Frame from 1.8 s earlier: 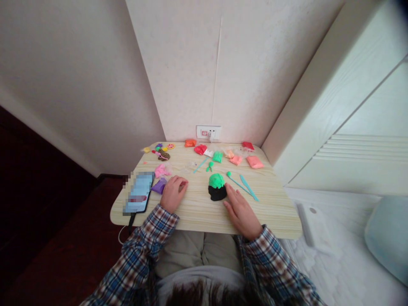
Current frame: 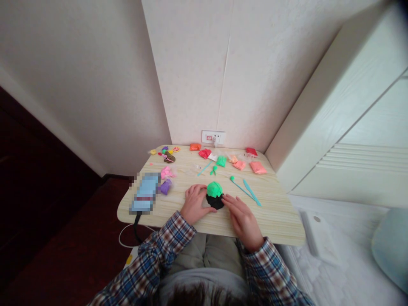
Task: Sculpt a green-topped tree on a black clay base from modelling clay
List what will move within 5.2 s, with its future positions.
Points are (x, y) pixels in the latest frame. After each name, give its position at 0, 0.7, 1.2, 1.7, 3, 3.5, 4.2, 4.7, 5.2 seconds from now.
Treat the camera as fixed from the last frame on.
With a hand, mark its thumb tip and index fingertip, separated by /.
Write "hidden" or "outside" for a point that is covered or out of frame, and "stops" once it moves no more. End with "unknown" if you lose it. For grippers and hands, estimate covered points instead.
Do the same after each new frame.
clay tree with green top and black base: (215, 195) (216, 195) (215, 195) (216, 194) (216, 195) (215, 195) (216, 195) (215, 195) (221, 186)
left hand: (217, 212)/(213, 191) (212, 207)/(211, 194) (209, 209)/(211, 194) (207, 208)/(209, 196) (217, 217)/(208, 198) (216, 217)/(209, 197) (217, 218)/(212, 197) (210, 210)/(207, 188) (210, 203)/(208, 185)
right hand: (231, 211)/(218, 200) (226, 216)/(211, 204) (222, 216)/(210, 203) (217, 217)/(207, 204) (221, 206)/(215, 193) (222, 206)/(216, 191) (219, 203)/(216, 189) (217, 198)/(212, 193) (219, 189)/(211, 187)

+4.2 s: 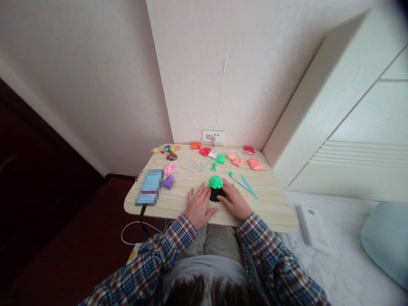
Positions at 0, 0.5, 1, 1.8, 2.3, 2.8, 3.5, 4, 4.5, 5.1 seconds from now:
clay tree with green top and black base: (216, 188) (216, 188) (221, 179) (214, 178) (217, 185) (216, 189) stops
left hand: (217, 209)/(212, 190) (210, 202)/(208, 182) (210, 195)/(208, 179) (213, 189)/(209, 183) (207, 193)/(212, 192) (208, 203)/(211, 190) (213, 209)/(215, 190) (213, 206)/(215, 186) (215, 200)/(215, 185) (215, 192)/(215, 189)
right hand: (219, 196)/(216, 183) (217, 191)/(213, 186) (219, 181)/(211, 180) (219, 188)/(218, 189) (223, 194)/(215, 189) (228, 193)/(215, 183) (234, 205)/(217, 190) (217, 197)/(213, 185) (217, 195)/(213, 185) (219, 198)/(214, 190)

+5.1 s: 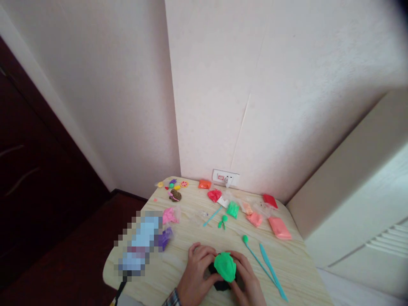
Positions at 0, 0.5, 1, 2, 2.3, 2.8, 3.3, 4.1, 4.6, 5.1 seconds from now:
clay tree with green top and black base: (224, 270) (222, 272) (223, 268) (226, 266) (226, 266) (226, 265) (226, 270) (226, 269) (227, 268) (232, 264)
left hand: (223, 274)/(223, 267) (218, 272)/(219, 267) (219, 264)/(220, 266) (218, 276)/(224, 262) (219, 289)/(224, 266) (218, 293)/(225, 267) (217, 297)/(223, 269) (218, 298)/(224, 275) (218, 292)/(225, 272) (196, 260)/(202, 244)
right hand: (229, 277)/(222, 262) (222, 277)/(219, 261) (222, 276)/(221, 258) (229, 287)/(224, 265) (229, 288)/(222, 265) (231, 291)/(223, 265) (235, 292)/(225, 269) (233, 293)/(225, 270) (231, 292)/(226, 269) (225, 271)/(224, 256)

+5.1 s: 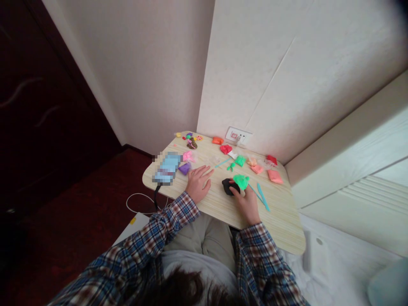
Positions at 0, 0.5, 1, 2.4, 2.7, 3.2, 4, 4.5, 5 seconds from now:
clay tree with green top and black base: (235, 184) (227, 181) stops
left hand: (209, 179)/(215, 171) (212, 181)/(217, 174) (227, 183)/(226, 180) (222, 177)/(225, 172) (219, 167)/(222, 167) (235, 166)/(232, 169) (236, 164)/(231, 170) (236, 167)/(229, 171) (237, 163)/(229, 172)

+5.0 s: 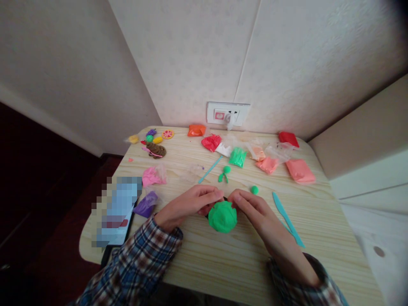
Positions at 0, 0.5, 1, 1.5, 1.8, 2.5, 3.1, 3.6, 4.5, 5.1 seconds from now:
left hand: (230, 193)/(220, 209) (225, 200)/(215, 209) (226, 196)/(217, 207) (226, 195)/(229, 206) (227, 197)/(228, 207) (225, 204)/(216, 212) (227, 205)/(217, 215) (178, 222)/(180, 221) (232, 280)/(218, 227) (176, 233)/(182, 216)
right hand: (229, 196)/(232, 212) (225, 195)/(232, 212) (236, 194)/(236, 211) (231, 207)/(236, 218) (231, 204)/(235, 217) (227, 203)/(233, 217) (226, 202)/(230, 216) (252, 209)/(244, 207) (227, 246)/(222, 220) (252, 242)/(244, 218)

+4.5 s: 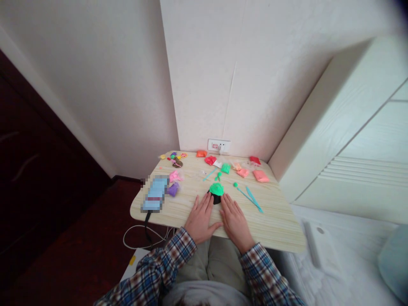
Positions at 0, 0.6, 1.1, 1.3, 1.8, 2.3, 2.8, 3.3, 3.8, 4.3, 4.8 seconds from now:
bag of pink clay: (175, 177) (175, 177) (175, 177) (175, 177) (175, 177) (175, 177) (175, 177) (178, 175) (186, 172) (212, 190) (215, 193)
left hand: (223, 224)/(215, 197) (192, 199)/(195, 191) (198, 191)/(199, 192) (205, 193)/(206, 194) (209, 194)/(209, 194) (205, 195)/(210, 194) (178, 183)/(182, 179) (180, 173)/(177, 168) (186, 172)/(184, 169) (215, 189)/(211, 186) (221, 202)/(217, 182)
right hand: (221, 211)/(218, 197) (233, 203)/(229, 194) (235, 205)/(229, 201) (236, 205)/(229, 202) (236, 206)/(229, 202) (236, 206)/(229, 202) (234, 207)/(229, 204) (234, 207)/(229, 204) (243, 203)/(237, 198) (225, 185)/(221, 181) (227, 189)/(225, 188)

